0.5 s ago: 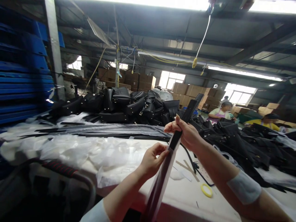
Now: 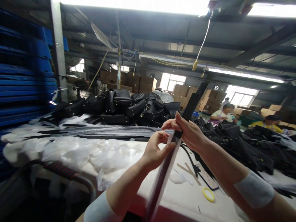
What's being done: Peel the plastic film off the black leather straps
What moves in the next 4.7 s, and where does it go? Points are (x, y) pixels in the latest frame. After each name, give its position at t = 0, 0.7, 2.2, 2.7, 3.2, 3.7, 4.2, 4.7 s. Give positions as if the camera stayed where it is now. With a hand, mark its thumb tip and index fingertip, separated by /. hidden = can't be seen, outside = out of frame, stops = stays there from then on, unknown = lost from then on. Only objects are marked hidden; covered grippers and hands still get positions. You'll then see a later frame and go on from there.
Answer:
black straps in plastic sleeves: (171, 154) (170, 149) (182, 151) (168, 158) (152, 122) (134, 130) stops
left hand: (174, 142)/(170, 140) (175, 135)/(179, 145) (158, 200)/(166, 195) (87, 176)/(90, 177) (89, 120)/(93, 116) (120, 142)/(121, 142) (156, 169)/(157, 170) (165, 176)/(166, 177)
right hand: (180, 112)/(180, 132) (184, 101)/(180, 107) (201, 119)/(187, 122) unknown

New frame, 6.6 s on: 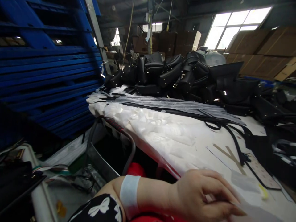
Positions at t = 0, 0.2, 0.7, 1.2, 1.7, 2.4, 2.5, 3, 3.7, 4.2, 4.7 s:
translucent plastic film sleeve: (245, 200) (198, 162) (139, 108) (145, 136) (179, 163) (172, 170) (172, 170) (168, 169) (175, 169) (173, 169) (171, 165)
left hand: (248, 216)/(237, 216) (194, 128)/(191, 132) (114, 68)/(114, 72) (145, 109)/(144, 111) (174, 168)/(176, 170) (175, 156)/(173, 162) (176, 157)/(175, 161) (174, 156)/(168, 159) (174, 159)/(171, 160) (175, 160)/(175, 163) (177, 161)/(177, 159)

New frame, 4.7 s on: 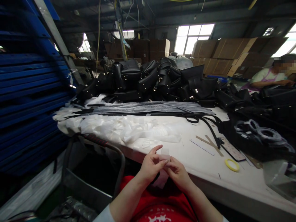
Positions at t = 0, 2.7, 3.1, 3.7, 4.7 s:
translucent plastic film sleeve: (163, 166) hidden (153, 139) (162, 136) hidden
pair of black leather straps: hidden (154, 114) (159, 103) (189, 114) (181, 142)
right hand: (163, 166)/(159, 167) (153, 114)/(152, 113) (160, 104)/(160, 105) (193, 109)/(194, 112) (181, 148)/(177, 145)

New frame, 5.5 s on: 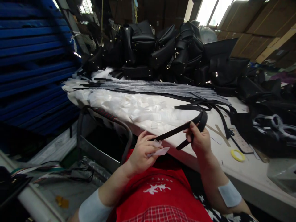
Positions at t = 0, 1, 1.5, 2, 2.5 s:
translucent plastic film sleeve: (160, 151) (164, 155) (167, 153) (166, 148) hidden
pair of black leather straps: (199, 119) (208, 121) (191, 121) (179, 124) (183, 129)
left hand: (160, 152)/(164, 153) (165, 161)/(163, 165) (171, 160)/(169, 163) (169, 155)/(169, 158) unknown
right hand: (189, 124)/(186, 129) (200, 126)/(198, 131) (184, 129)/(184, 137) (171, 138)/(170, 141) (177, 135)/(179, 140)

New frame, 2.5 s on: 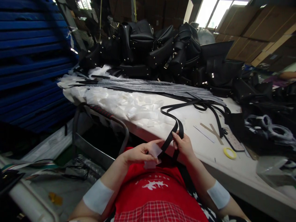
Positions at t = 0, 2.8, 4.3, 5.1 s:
right hand: (172, 132)/(174, 137) (176, 136)/(180, 138) unknown

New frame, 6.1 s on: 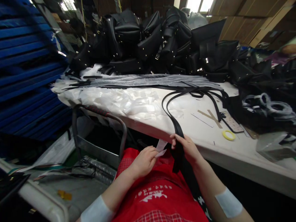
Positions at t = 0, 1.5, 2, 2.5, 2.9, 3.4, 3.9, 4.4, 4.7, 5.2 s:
translucent plastic film sleeve: (160, 148) (170, 152) (176, 153) (181, 157) (167, 148) (167, 148) (169, 150) (169, 150) (169, 150) (168, 154)
pair of black leather straps: (177, 128) (222, 120) (215, 119) (217, 120) (196, 119) (214, 134) (212, 133) (212, 131) (212, 132) (204, 130)
left hand: (156, 157)/(162, 158) (161, 157)/(171, 160) (169, 160)/(179, 161) (175, 159)/(182, 164) (166, 146)/(170, 154) (169, 154)/(167, 159) (170, 157)/(169, 163) (168, 158)/(168, 163) (168, 159)/(168, 164) (171, 161)/(167, 166)
right hand: (174, 136)/(171, 137) (230, 109)/(214, 112) (225, 117)/(208, 117) (221, 128)/(207, 132) (195, 126)/(186, 131) (251, 116)/(224, 125) (240, 118)/(217, 127) (238, 117)/(216, 126) (240, 118)/(217, 127) (214, 116)/(200, 128)

